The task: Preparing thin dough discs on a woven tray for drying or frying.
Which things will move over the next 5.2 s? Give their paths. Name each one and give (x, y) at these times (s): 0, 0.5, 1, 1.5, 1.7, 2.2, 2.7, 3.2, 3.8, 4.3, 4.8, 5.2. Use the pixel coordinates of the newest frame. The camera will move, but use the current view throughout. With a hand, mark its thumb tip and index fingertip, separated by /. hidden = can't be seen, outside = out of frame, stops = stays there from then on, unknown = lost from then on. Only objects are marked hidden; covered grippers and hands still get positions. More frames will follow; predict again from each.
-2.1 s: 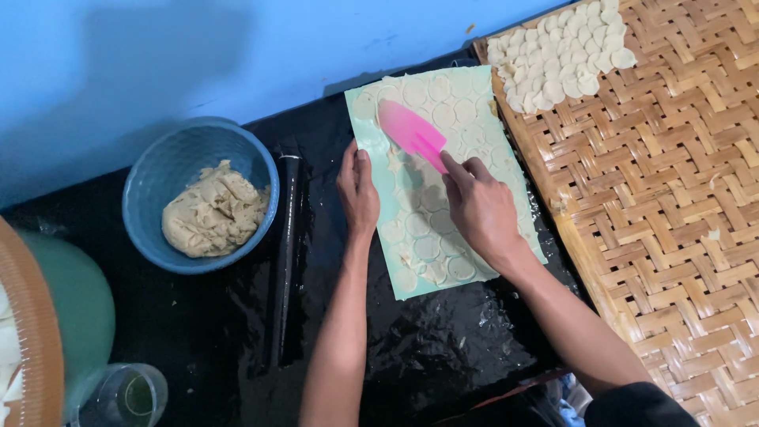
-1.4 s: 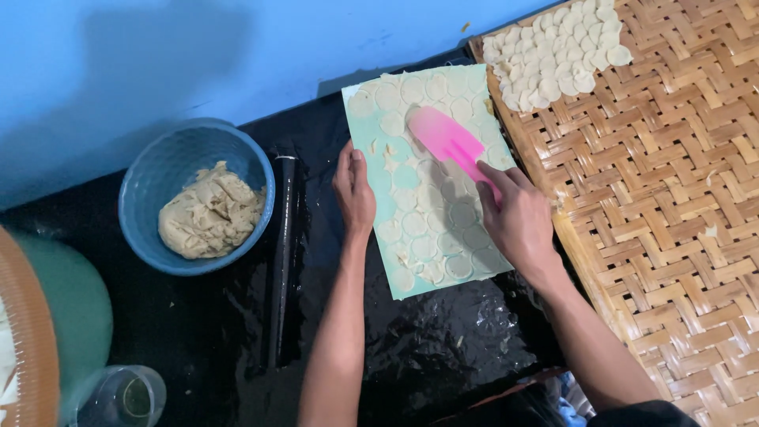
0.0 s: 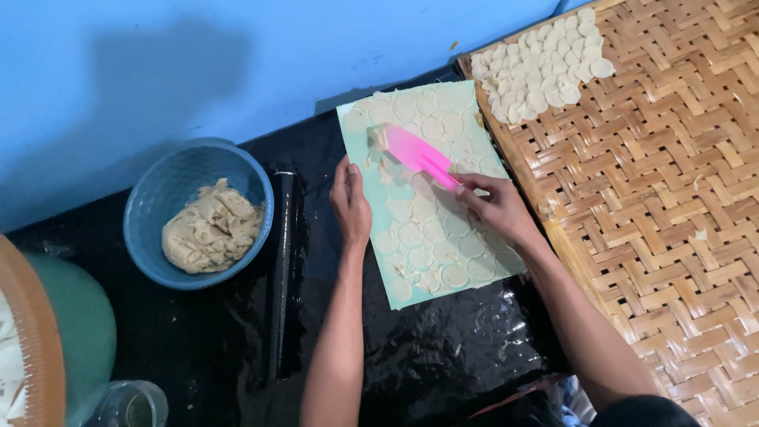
pink spatula: (420, 157) (578, 129) (617, 116) (632, 106) (532, 114) (404, 127) (401, 129) (408, 130) (402, 138) (526, 124) (623, 110) (635, 109)
thin dough disc: (379, 139) (560, 101) (598, 85) (601, 75) hidden hidden hidden hidden hidden hidden hidden hidden
thin dough disc: (357, 121) (357, 121) (357, 121) (357, 121) (357, 121) (357, 121) (357, 121) (357, 121) (358, 123) (490, 94) (605, 75) (605, 77)
left hand: (353, 167)/(356, 153) (353, 169)/(357, 154) (353, 171)/(358, 156) (349, 170)/(354, 155) (347, 166)/(357, 160) (352, 163)/(360, 163) (354, 164)/(361, 159) (354, 165)/(363, 158) (355, 164)/(363, 161) (350, 168)/(361, 165) (348, 171)/(358, 168) (348, 171)/(356, 170)
right hand: (460, 195)/(453, 180) (592, 175)/(594, 160) (627, 154)/(632, 141) (634, 154)/(645, 136) (557, 161)/(563, 140) (437, 171)/(432, 148) (445, 166)/(434, 145) (448, 164)/(440, 143) (444, 179)/(434, 161) (546, 174)/(542, 159) (634, 156)/(640, 143) (642, 158)/(651, 137)

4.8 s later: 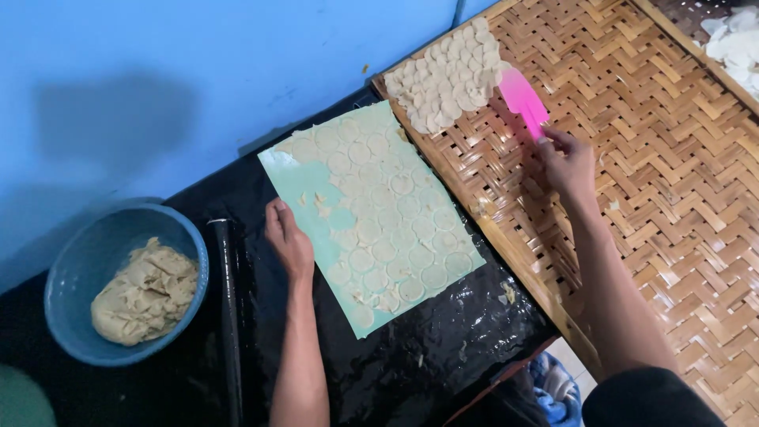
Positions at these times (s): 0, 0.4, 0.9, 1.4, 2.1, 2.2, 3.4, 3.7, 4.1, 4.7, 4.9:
pink spatula: (524, 102) (532, 100) (388, 160) (350, 156) (347, 159) (346, 161) (344, 153) (350, 156) (350, 157) (353, 162) (349, 174)
right hand: (542, 141)/(546, 128) (548, 141)/(551, 121) (428, 197)/(422, 176) (387, 195)/(379, 174) (383, 195)/(375, 175) (381, 195)/(373, 174) (389, 188)/(373, 167) (391, 186)/(380, 168) (388, 189)/(380, 170) (391, 195)/(383, 176) (389, 203)/(381, 185)

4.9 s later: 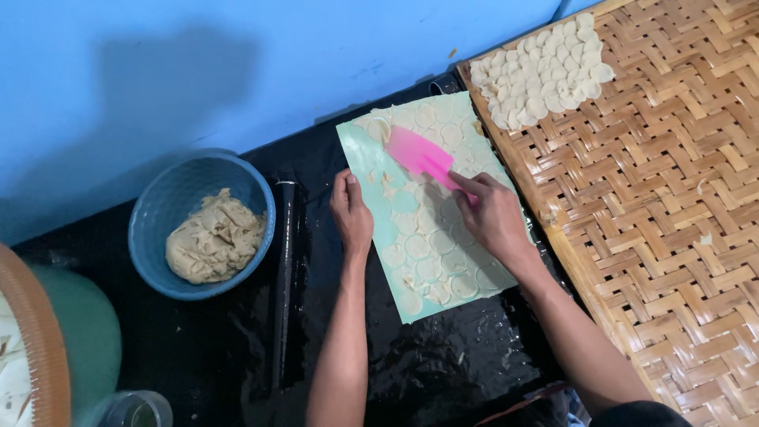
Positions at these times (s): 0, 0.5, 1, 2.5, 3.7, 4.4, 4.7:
pink spatula: (422, 155) (419, 148) (512, 139) (649, 105) (437, 146) (434, 140) (433, 139)
thin dough disc: (378, 129) (385, 129) (479, 111) (605, 84) hidden hidden hidden
right hand: (459, 193)/(453, 172) (451, 188)/(446, 170) (536, 190)/(531, 173) (653, 155)/(665, 137) (463, 189)/(461, 168) (461, 185)/(457, 163) (463, 184)/(458, 163)

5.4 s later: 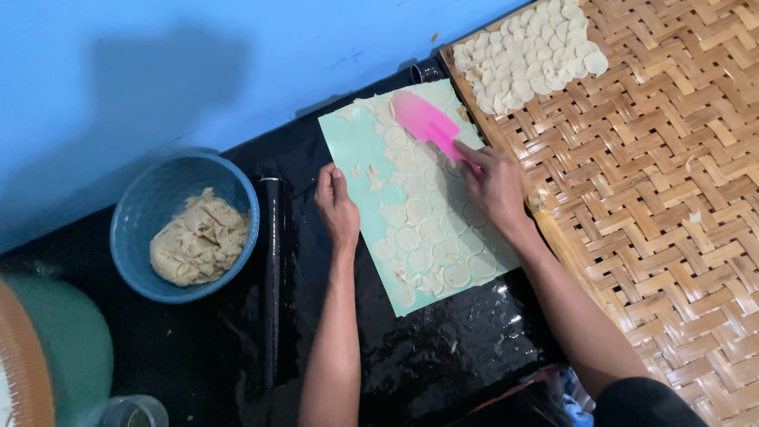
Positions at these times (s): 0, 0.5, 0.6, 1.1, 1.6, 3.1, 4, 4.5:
pink spatula: (429, 123) (433, 127) (426, 126) (428, 132) (586, 88) (601, 115) (459, 161) (452, 171)
thin dough disc: (387, 113) (387, 113) (387, 113) (388, 107) (568, 58) (583, 63) hidden hidden
left hand: (337, 171)/(345, 166) (336, 170)/(344, 164) (337, 170)/(345, 165) (337, 169)/(345, 164) (340, 173)/(347, 170) (330, 182)/(340, 182) (326, 168)/(357, 155) (330, 170)/(357, 156)
right hand: (463, 165)/(458, 144) (461, 167)/(459, 148) (456, 167)/(454, 146) (464, 171)/(453, 156) (600, 139)/(604, 120) (609, 174)/(614, 155) (482, 211)/(482, 189) (480, 219)/(478, 196)

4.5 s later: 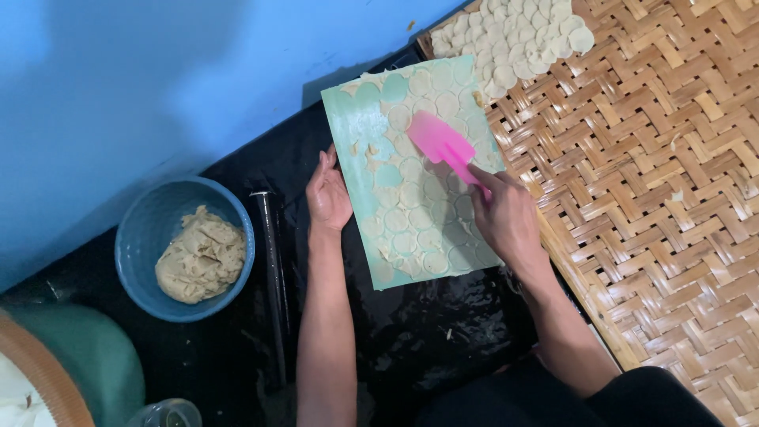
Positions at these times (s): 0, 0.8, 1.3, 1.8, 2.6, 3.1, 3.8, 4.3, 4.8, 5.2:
pink spatula: (442, 142) (441, 123) (433, 112) (433, 130) (596, 7) outside (479, 111) (453, 126) (450, 126) (450, 119)
thin dough disc: (400, 119) (400, 119) (400, 119) (398, 115) outside outside outside hidden hidden hidden
left hand: (320, 152)/(347, 135) (319, 154)/(343, 136) (320, 155)/(345, 136) (320, 154)/(345, 136) (309, 154)/(332, 135) stops
right hand: (474, 189)/(471, 166) (474, 172)/(468, 148) (467, 162)/(462, 136) (469, 172)/(464, 151) (606, 62)/(614, 38) (612, 35)/(612, 10) (506, 164)/(508, 143) (477, 176)/(478, 150) (477, 173)/(477, 150) (478, 164)/(474, 139)

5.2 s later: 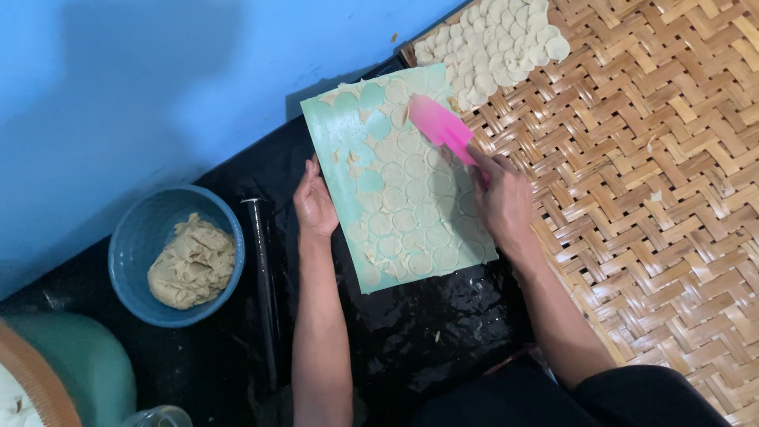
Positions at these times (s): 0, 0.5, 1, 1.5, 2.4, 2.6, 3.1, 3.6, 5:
pink spatula: (445, 128) (444, 126) (445, 127) (439, 136) (584, 16) (590, 18) (600, 10) (466, 138) (469, 117)
thin dough disc: (401, 116) (401, 116) (401, 116) (405, 116) outside outside stops
right hand: (473, 172)/(469, 148) (473, 170)/(469, 147) (475, 168)/(471, 146) (475, 177)/(467, 162) (598, 58)/(601, 43) (599, 57)/(604, 43) (614, 62)/(619, 35) (495, 185)/(494, 162) (491, 157)/(493, 137)

